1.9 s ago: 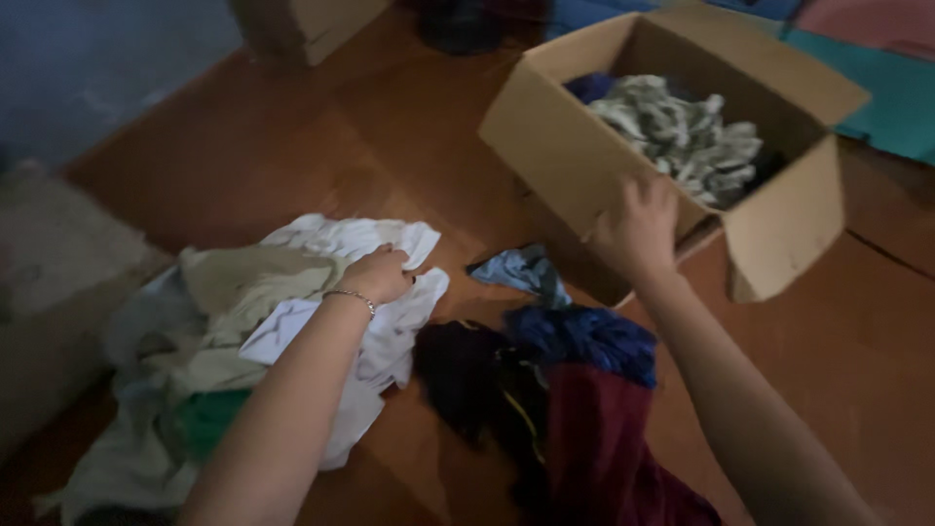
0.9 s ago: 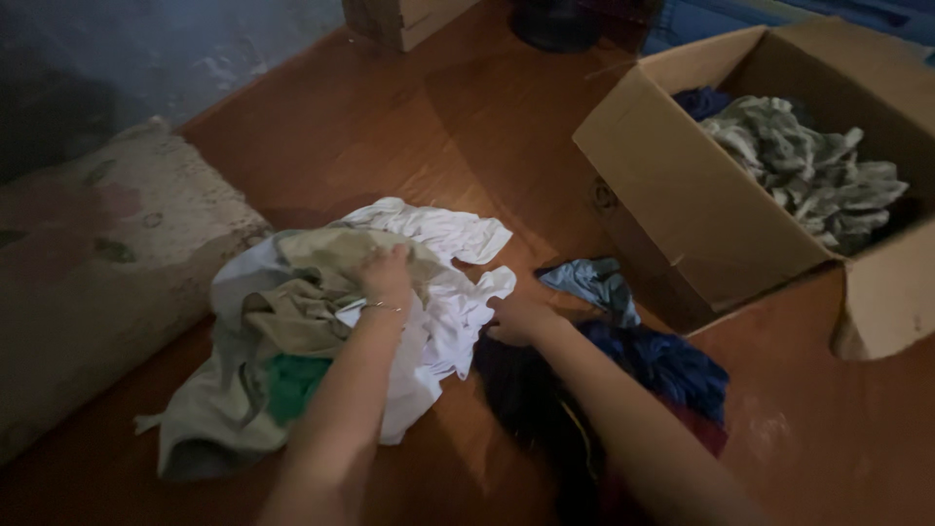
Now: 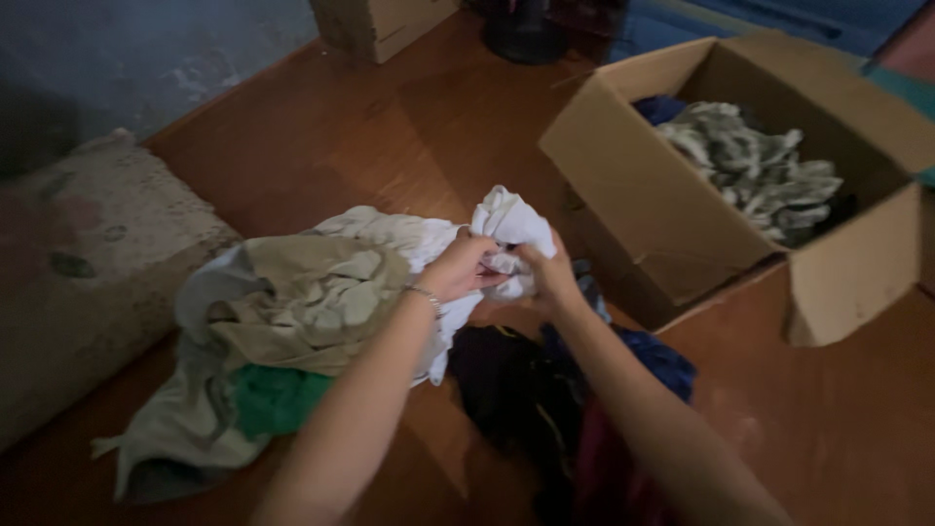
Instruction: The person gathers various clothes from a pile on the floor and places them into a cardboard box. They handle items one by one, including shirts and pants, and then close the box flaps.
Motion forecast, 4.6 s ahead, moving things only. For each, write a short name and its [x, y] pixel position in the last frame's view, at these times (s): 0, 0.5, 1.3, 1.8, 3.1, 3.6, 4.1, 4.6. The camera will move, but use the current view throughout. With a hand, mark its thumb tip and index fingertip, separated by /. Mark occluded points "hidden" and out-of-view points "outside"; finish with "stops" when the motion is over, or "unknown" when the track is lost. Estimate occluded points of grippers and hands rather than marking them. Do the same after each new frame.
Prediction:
open cardboard box: [723, 183] [723, 183] [723, 183] [723, 183] [723, 183] [709, 192] [686, 186] [690, 187]
small white garment: [507, 234] [766, 172] [753, 174] [753, 174] [753, 174] [756, 158] [742, 154] [745, 173]
khaki garment: [307, 300] [307, 300] [333, 293] [335, 306] [812, 149] [775, 135] stops
light grey sweat garment: [183, 394] [183, 394] [183, 394] [183, 394] [183, 394] [183, 394] [183, 394] [238, 329]
left hand: [500, 244]/[499, 234] [475, 270]/[477, 264] [332, 270]/[299, 231] [366, 257]/[369, 248] [583, 232]/[595, 197] [713, 219]/[715, 196] [710, 261]/[718, 211] [359, 278]/[348, 233]
right hand: [516, 241]/[530, 209] [720, 187]/[753, 168] [659, 236]/[700, 188] [399, 335]/[421, 260] [744, 180]/[795, 149] [719, 194]/[748, 153] [701, 188]/[737, 156] [751, 170]/[783, 144]

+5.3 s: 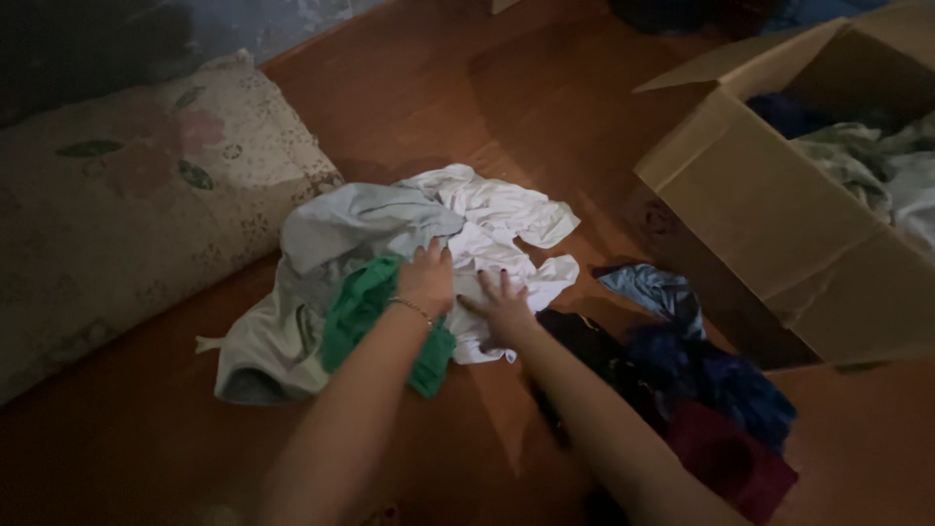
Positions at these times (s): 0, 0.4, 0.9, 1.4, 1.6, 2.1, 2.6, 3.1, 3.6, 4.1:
white shirt: [504, 292] [501, 263] [531, 273] [551, 268] [596, 266] [867, 43] [824, 74] [784, 80] stops
green garment: [373, 321] [373, 321] [373, 321] [373, 321] [373, 321] [373, 321] [373, 321] [373, 321] [375, 315] [485, 287]
light grey sweat garment: [321, 270] [321, 270] [321, 270] [321, 270] [321, 270] [321, 270] [321, 270] [341, 248] [345, 255] [349, 251]
left hand: [445, 286]/[445, 249] [452, 295]/[436, 236] [528, 240]/[519, 249] [501, 202]/[514, 207] [503, 203]/[530, 208] [528, 161]/[528, 197] [476, 203]/[456, 199] [363, 223]/[353, 211] [335, 260]/[322, 238] [501, 245]/[500, 254]
right hand: [484, 356]/[460, 302] [518, 248]/[510, 231] [545, 242]/[529, 239] [563, 283]/[540, 289] [577, 255]/[526, 245] [821, 88]/[816, 75] [775, 133]/[763, 155] [603, 139]/[603, 112] [405, 357]/[388, 324] [503, 263]/[487, 258]

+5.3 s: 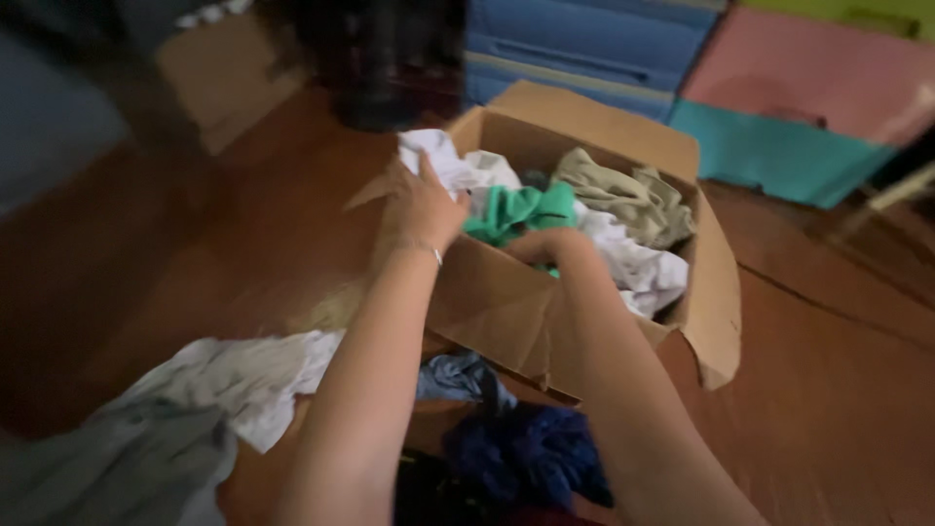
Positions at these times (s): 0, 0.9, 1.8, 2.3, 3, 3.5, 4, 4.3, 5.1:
white shirt: [456, 168] [437, 188] stops
green garment: [523, 213] [513, 210] hidden hidden [488, 229] stops
light grey sweat garment: [124, 468] [124, 468] [136, 525] outside outside [288, 348] [566, 166] [551, 187] [518, 159]
left hand: [469, 180]/[415, 126] [450, 259]/[456, 233] [81, 524]/[69, 475] outside/[78, 514] [255, 507]/[288, 509] [207, 319]/[242, 318] [511, 138]/[431, 83] [549, 278]/[542, 198] [526, 211]/[499, 158]
right hand: [483, 238]/[505, 228] [456, 222]/[475, 223] [145, 472]/[164, 371] [294, 516]/[282, 520] [322, 496]/[295, 500] [334, 305]/[304, 307] [624, 120]/[605, 138] [575, 213]/[608, 207] [500, 163]/[541, 150]

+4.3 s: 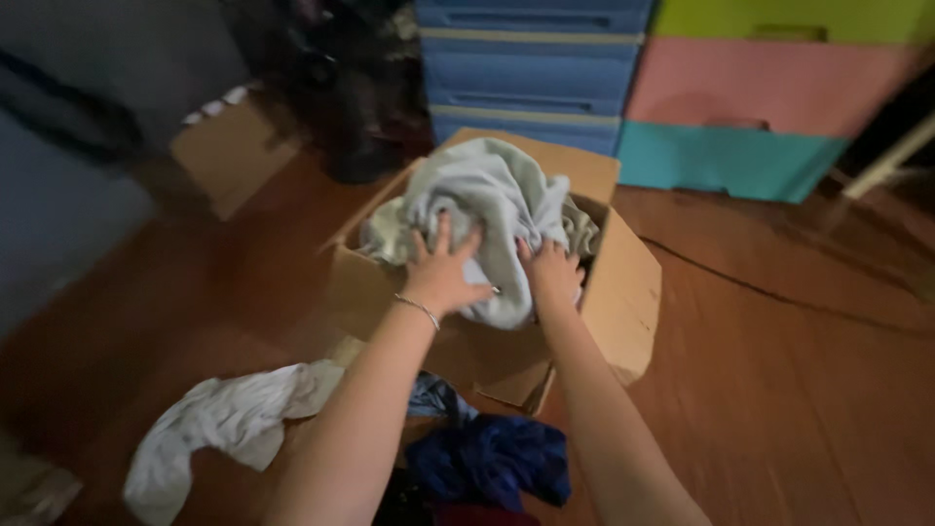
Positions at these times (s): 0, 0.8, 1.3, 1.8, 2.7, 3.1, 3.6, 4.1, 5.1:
light grey sweat garment: [482, 219] [457, 195] [459, 192] [438, 208] stops
off-white garment: [226, 424] [226, 424] [226, 424] [226, 424] [295, 439] [248, 384] [272, 314] [483, 225] [496, 279]
left hand: [493, 298]/[481, 229] [483, 240]/[459, 195] [491, 242]/[466, 197] [323, 305]/[324, 277] [292, 430]/[292, 439] [226, 353]/[261, 348] [291, 308]/[293, 280] [518, 266]/[518, 234] [491, 289]/[501, 283]
right hand: [512, 239]/[547, 229] [449, 202]/[491, 184] [478, 230]/[488, 203] [485, 237]/[489, 230] [313, 471]/[341, 391] [305, 370]/[317, 361] [333, 292]/[321, 291] [552, 232]/[570, 217] [487, 295]/[505, 306]

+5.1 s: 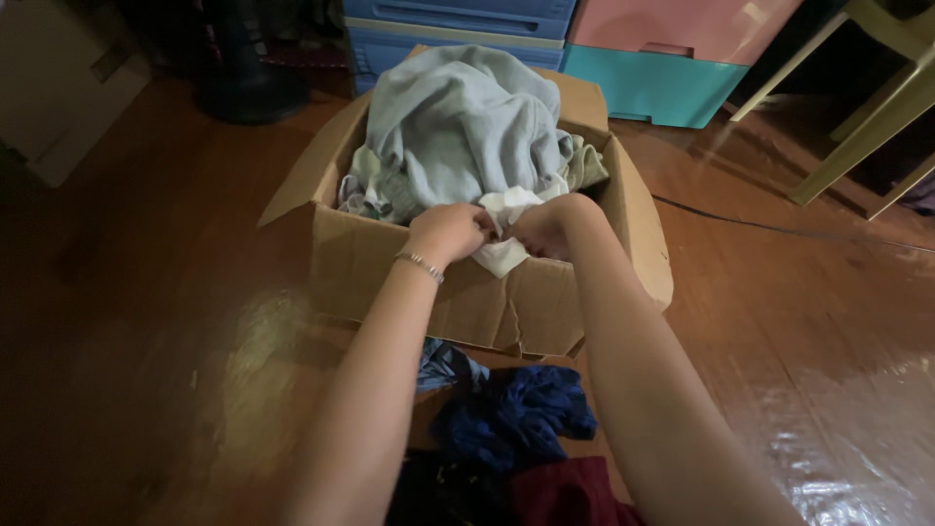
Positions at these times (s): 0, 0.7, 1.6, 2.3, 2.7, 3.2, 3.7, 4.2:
light grey sweat garment: [460, 131] [447, 124] [461, 113] stops
off-white garment: [508, 226] [519, 230] [531, 190] stops
navy blue garment: [514, 416] [514, 416] [514, 416] [514, 416] [517, 417] [528, 370] [549, 328] [546, 299]
light blue garment: [450, 365] [450, 365] [450, 365] [450, 365] [450, 365] [487, 447] [476, 421] [505, 407]
left hand: [485, 238]/[489, 230] [514, 253]/[499, 242] [490, 190]/[482, 196] [501, 268]/[495, 216] [460, 341]/[485, 300] [514, 368]/[517, 322] [540, 310]/[551, 286] [532, 271]/[538, 267]
right hand: [487, 245]/[508, 255] [469, 74]/[518, 10] [505, 224]/[524, 186] [525, 281]/[548, 218] [488, 451]/[487, 408] [551, 335]/[534, 306] [500, 383]/[591, 353] [507, 405]/[550, 372]

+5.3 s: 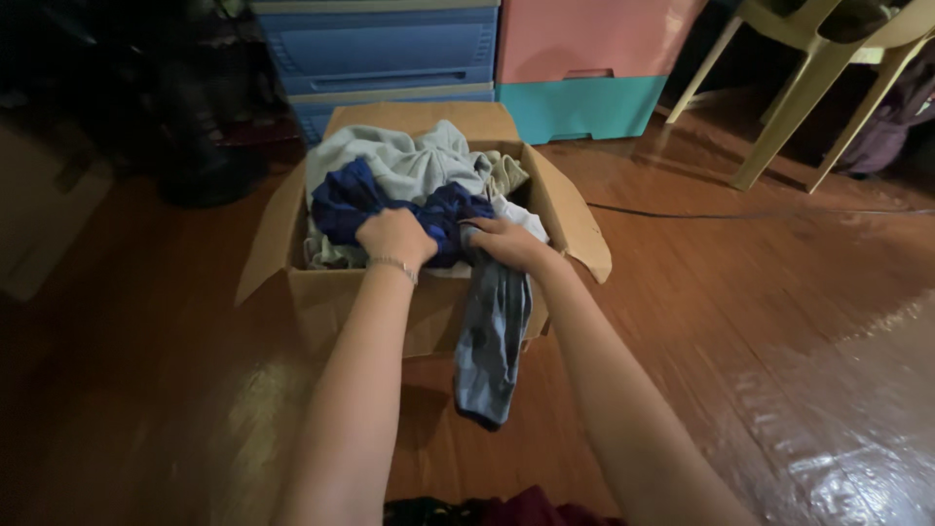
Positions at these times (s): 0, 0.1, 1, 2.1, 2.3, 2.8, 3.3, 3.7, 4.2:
light blue garment: [494, 321] [492, 323] [509, 284] [504, 221] stops
maroon garment: [541, 511] [541, 511] [541, 511] [541, 511] [541, 511] outside [623, 465] [592, 423] [574, 385]
left hand: [427, 240]/[409, 231] [428, 238]/[409, 228] [422, 243]/[410, 224] [430, 286]/[375, 224] [422, 304]/[377, 244] [563, 461]/[542, 363] [581, 355]/[581, 364] [573, 308]/[552, 321] [567, 348]/[569, 311]
right hand: [459, 234]/[453, 215] [450, 226]/[448, 229] [523, 326]/[537, 314] [503, 262]/[512, 228] outside/[535, 508] [626, 417]/[620, 413] [602, 436]/[622, 342] [627, 456]/[679, 439] [624, 354]/[611, 326]

